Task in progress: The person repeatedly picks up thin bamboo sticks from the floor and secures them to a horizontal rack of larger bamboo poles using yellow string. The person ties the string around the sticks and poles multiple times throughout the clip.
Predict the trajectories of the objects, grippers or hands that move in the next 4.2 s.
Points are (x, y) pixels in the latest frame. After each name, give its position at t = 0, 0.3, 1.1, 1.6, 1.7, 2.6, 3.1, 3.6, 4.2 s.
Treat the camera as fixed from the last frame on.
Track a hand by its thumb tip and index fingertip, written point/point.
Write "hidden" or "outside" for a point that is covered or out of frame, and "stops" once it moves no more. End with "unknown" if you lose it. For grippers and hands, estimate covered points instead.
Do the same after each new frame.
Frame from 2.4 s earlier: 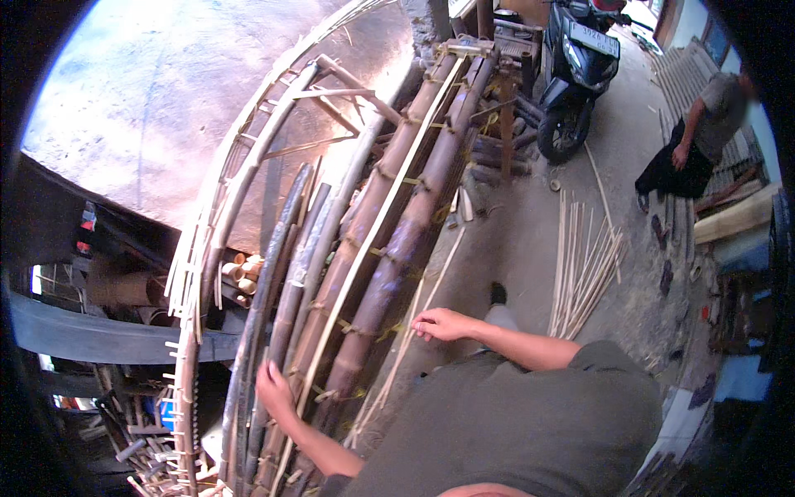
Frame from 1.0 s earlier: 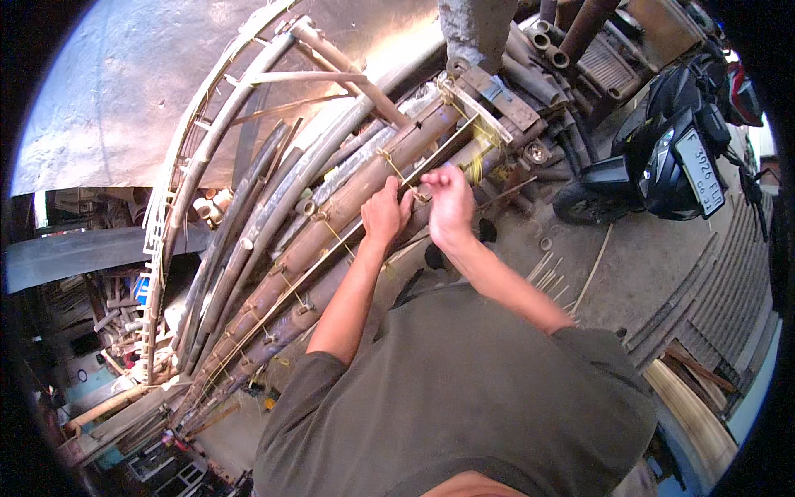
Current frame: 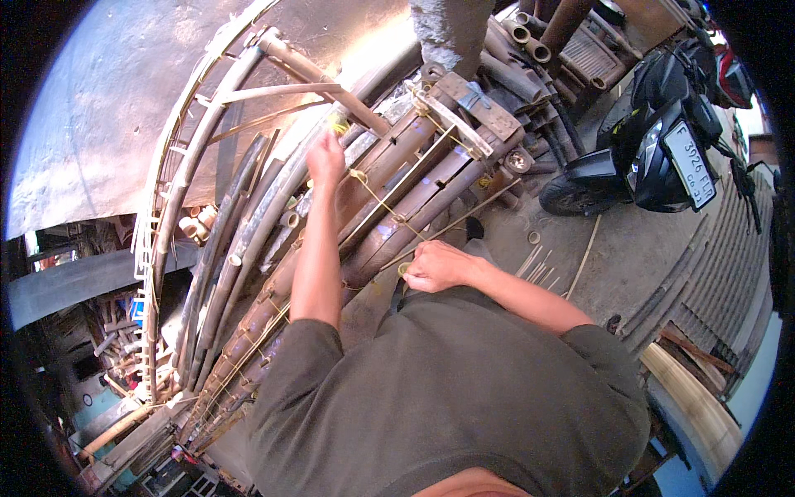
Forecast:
thin bamboo strip: (354, 226) (354, 231) (354, 244) (354, 240) (356, 229) (315, 240) stops
yellow string: (383, 205) (385, 187) stops
yellow string: (441, 128) (444, 137) (414, 142) (434, 125) (510, 212) (450, 125) stops
yellow string: (324, 261) (324, 261) (324, 261) (324, 261) (324, 261) (335, 252) (314, 236) (365, 234) (357, 225)
left hand: (339, 137)/(339, 141) (417, 139)/(408, 143) (439, 145)/(439, 146) (441, 143)/(439, 144) (443, 142)/(441, 142) (304, 235)/(298, 226) (348, 239)/(343, 233) (342, 249)/(346, 244) (280, 218)/(281, 211)
right hand: (413, 275)/(424, 272) (495, 180)/(488, 178) (391, 111)/(390, 98) (412, 100)/(411, 107) (479, 209)/(479, 203) (405, 276)/(398, 282) (286, 244)/(290, 231) (363, 305)/(373, 299) (388, 291)/(375, 295)

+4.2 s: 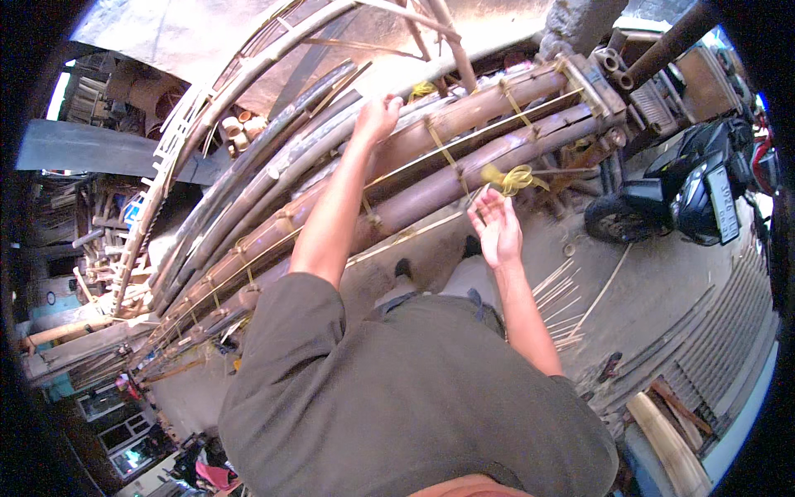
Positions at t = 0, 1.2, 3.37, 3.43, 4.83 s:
thin bamboo strip: (391, 171) (391, 171) (239, 273) stops
yellow string: (369, 209) (368, 200) (291, 240) stops
yellow string: hidden hidden (243, 269) (214, 279) (212, 298)
left hand: (394, 102)/(389, 101) (336, 122)/(346, 126) (263, 263)/(260, 252) (266, 262)/(262, 252) (225, 285)/(228, 278)
right hand: (497, 203)/(479, 206) (359, 262)/(371, 267) (258, 280)/(252, 275) (206, 287)/(210, 281) (237, 313)/(233, 313)

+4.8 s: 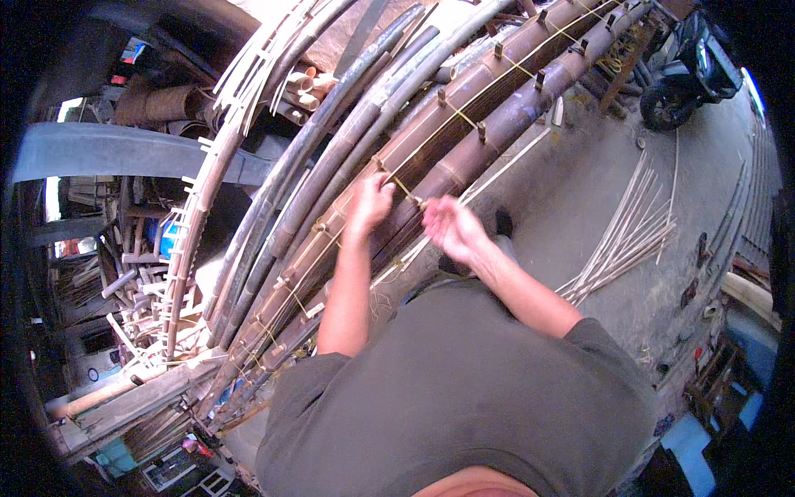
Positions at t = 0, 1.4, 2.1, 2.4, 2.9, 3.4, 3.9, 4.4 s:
thin bamboo strip: (404, 163) (378, 182) (382, 180) (356, 213) (333, 242) (332, 240) (351, 223) (370, 206)
yellow string: (405, 190) (394, 181) (298, 217) (345, 260) (338, 248) stops
yellow string: (341, 250) (341, 250) (341, 250) (341, 250) (308, 300) (240, 320) (305, 310) (311, 290)
left hand: (391, 183)/(388, 179) (327, 156)/(328, 155) (335, 231)/(339, 229) (325, 229)/(328, 229) (290, 225)/(292, 222) (287, 293)/(283, 282) (295, 285)/(301, 283) (270, 255)/(271, 251)
right hand: (435, 199)/(425, 205) (376, 300)/(373, 290) (277, 231)/(302, 246) (351, 306)/(371, 304) (338, 343)/(340, 338) (251, 303)/(267, 295) (311, 352)/(331, 348) (324, 357)/(322, 344)

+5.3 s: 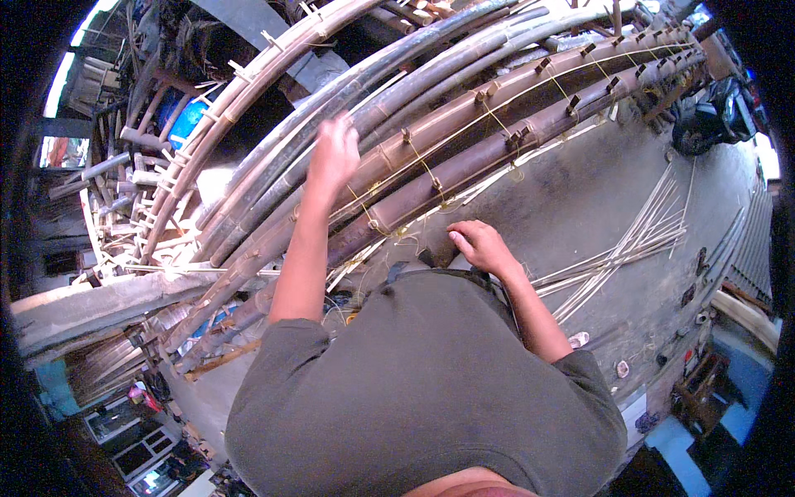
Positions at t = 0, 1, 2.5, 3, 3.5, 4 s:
thin bamboo strip: (497, 108) (497, 108) (497, 108) (447, 141) (442, 146) (444, 138)
yellow string: (425, 168) (425, 168) (423, 174) (308, 192) (384, 296) (368, 205)
left hand: (358, 136)/(361, 128) (339, 111)/(316, 88) (384, 110)/(381, 111) (366, 213)/(361, 200) (358, 198)/(359, 200) (334, 141)/(335, 146)
right hand: (456, 235)/(455, 229) (456, 227)/(455, 225) (486, 194)/(465, 195) (330, 206)/(328, 217) (356, 260)/(376, 262) (400, 257)/(402, 252)

